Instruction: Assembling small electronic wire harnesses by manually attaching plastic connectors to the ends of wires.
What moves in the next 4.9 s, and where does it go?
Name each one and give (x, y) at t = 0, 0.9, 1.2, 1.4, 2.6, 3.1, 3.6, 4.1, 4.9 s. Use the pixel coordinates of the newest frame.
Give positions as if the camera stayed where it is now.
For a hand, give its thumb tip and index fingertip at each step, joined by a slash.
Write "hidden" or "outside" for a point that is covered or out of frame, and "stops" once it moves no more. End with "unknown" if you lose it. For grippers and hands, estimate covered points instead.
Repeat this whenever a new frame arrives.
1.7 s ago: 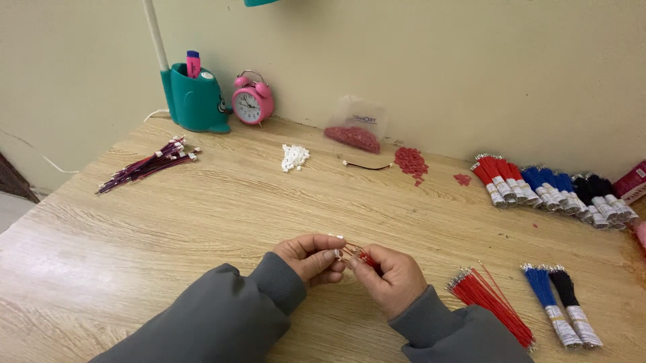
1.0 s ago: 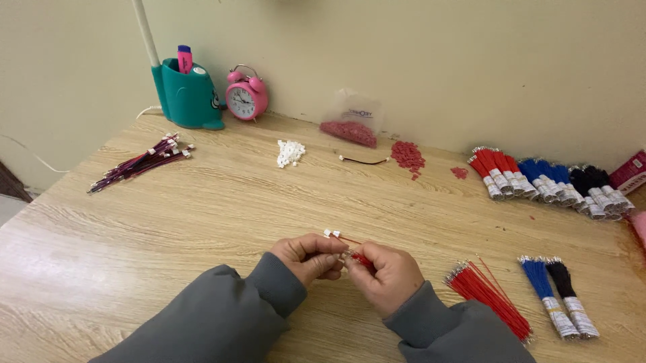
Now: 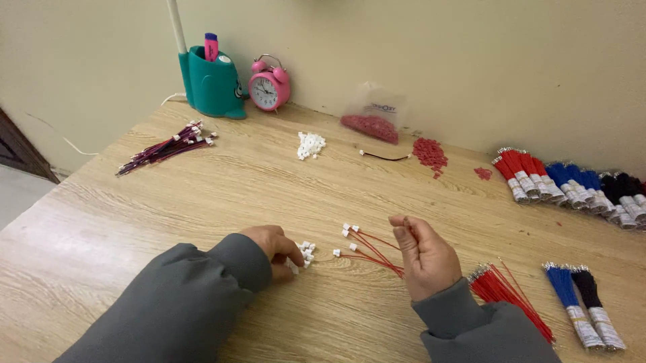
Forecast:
left hand: (290, 274)/(301, 264) (341, 239)/(348, 236) (354, 255)/(355, 249) (354, 251)/(353, 250) (350, 259)/(349, 246) (351, 262)/(350, 249) (355, 269)/(355, 255) (285, 251)/(287, 234) (309, 266)/(311, 259)
right hand: (402, 229)/(395, 221) (369, 248)/(368, 256) (363, 254)/(356, 246) (361, 256)/(357, 245) (363, 258)/(364, 257) (364, 259)/(365, 261) (360, 263)/(362, 259) (387, 238)/(379, 233) (370, 250)/(366, 248)

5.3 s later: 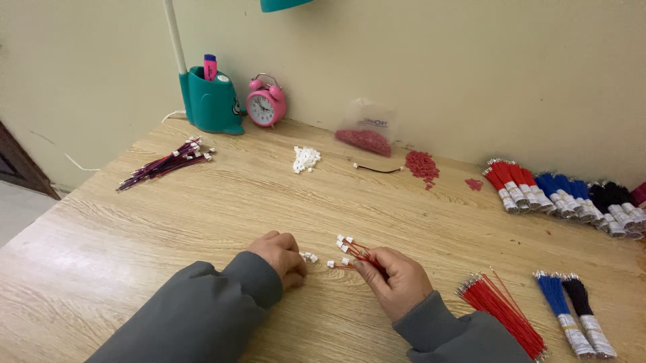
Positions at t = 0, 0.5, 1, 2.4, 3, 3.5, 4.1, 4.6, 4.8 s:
left hand: (304, 280)/(305, 271) (347, 264)/(349, 260) (344, 263)/(344, 259) (342, 262)/(345, 256) (319, 262)/(319, 254) (340, 257)/(347, 251) (342, 259)/(344, 261) (334, 255)/(340, 245) (335, 257)/(339, 251)
right hand: (358, 264)/(359, 265) (355, 266)/(349, 253) (360, 263)/(364, 266) (353, 267)/(353, 263) (376, 253)/(373, 234) (360, 264)/(356, 257) (356, 265)/(355, 265) (356, 264)/(359, 270) (357, 265)/(360, 269)

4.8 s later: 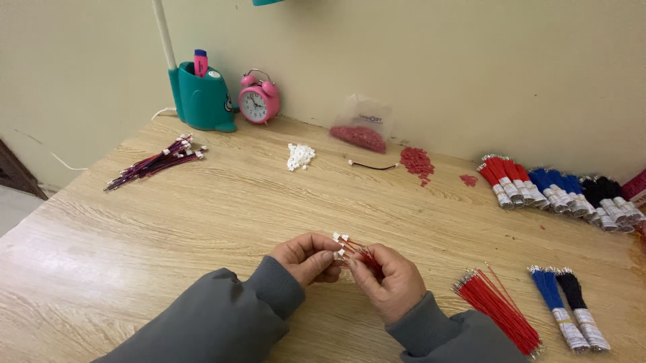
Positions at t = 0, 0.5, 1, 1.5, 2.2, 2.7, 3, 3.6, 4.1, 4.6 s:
left hand: (330, 255)/(334, 249) (336, 262)/(338, 254) (305, 233)/(309, 216) (308, 262)/(309, 254) (339, 261)/(342, 259) (328, 255)/(334, 246) (332, 254)/(338, 251) (329, 253)/(332, 249) (330, 256)/(335, 250) (334, 260)/(339, 256)
right hand: (353, 263)/(356, 267) (349, 264)/(352, 264) (362, 255)/(359, 247) (373, 249)/(375, 234) (349, 265)/(342, 256) (352, 265)/(356, 268) (352, 265)/(354, 264) (355, 264)/(355, 266) (352, 268)/(352, 267) (348, 268)/(350, 266)

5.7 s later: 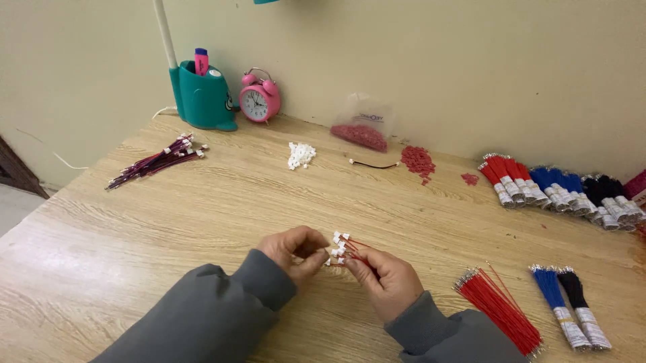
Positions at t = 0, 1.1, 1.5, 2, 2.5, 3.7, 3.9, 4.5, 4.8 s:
small white plastic connector: (328, 250) (341, 258) (342, 260) (335, 254) (336, 256) hidden hidden hidden hidden
small white plastic connector: hidden hidden hidden hidden hidden hidden (295, 253) (327, 256) (340, 261)
left hand: (325, 255)/(327, 250) (335, 256)/(339, 252) (336, 257)/(341, 255) (330, 257)/(335, 248) (332, 259)/(337, 251) (304, 260)/(295, 242) (303, 262)/(293, 252) (333, 263)/(329, 255) (336, 264)/(339, 257)
right hand: (348, 263)/(341, 249) (349, 264)/(347, 268) (352, 264)/(356, 265) (352, 263)/(351, 264) (352, 263)/(347, 259) (377, 246)/(369, 236) (374, 251)/(373, 234) (350, 266)/(344, 260) (348, 269)/(342, 266)

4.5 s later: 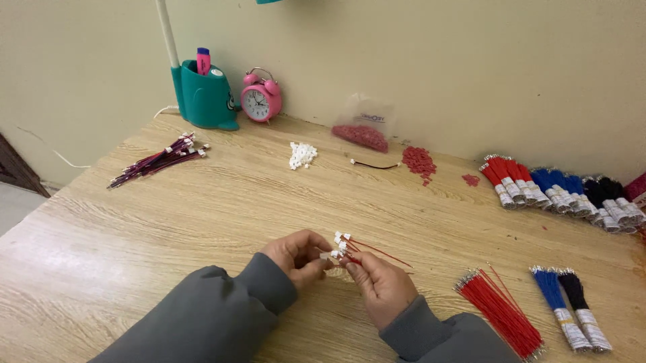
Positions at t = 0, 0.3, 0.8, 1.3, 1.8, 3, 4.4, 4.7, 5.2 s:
small white plastic connector: (326, 256) (340, 262) (338, 261) (331, 253) (332, 257) (330, 261) hidden hidden hidden
left hand: (333, 264)/(329, 255) (335, 265)/(339, 258) (331, 257)/(338, 256) (326, 256)/(334, 248) (332, 266)/(335, 254) (335, 272)/(326, 259) (285, 237)/(287, 221) (300, 258)/(290, 246) (303, 253)/(308, 242)
right hand: (350, 267)/(343, 261) (347, 270)/(341, 266) (351, 264)/(347, 253) (352, 261)/(347, 258) (351, 263)/(347, 258) (351, 265)/(352, 275) (367, 252)/(361, 244) (370, 253)/(363, 240) (356, 258)/(348, 248)

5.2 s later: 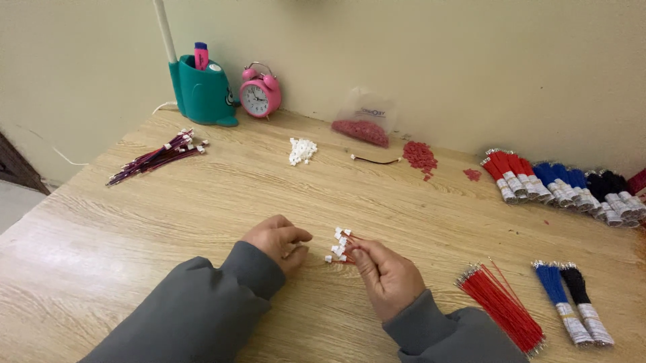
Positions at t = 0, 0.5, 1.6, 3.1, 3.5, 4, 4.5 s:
left hand: (303, 249)/(309, 237) (335, 259)/(336, 253) (329, 261)/(335, 248) (335, 263)/(338, 257) (337, 266)/(339, 258) (326, 251)/(333, 238) (292, 265)/(288, 238)
right hand: (357, 253)/(349, 244) (347, 263)/(343, 260) (348, 262)/(349, 269) (345, 265)/(351, 275) (344, 266)/(346, 273) (352, 257)/(349, 260) (368, 248)/(371, 237)

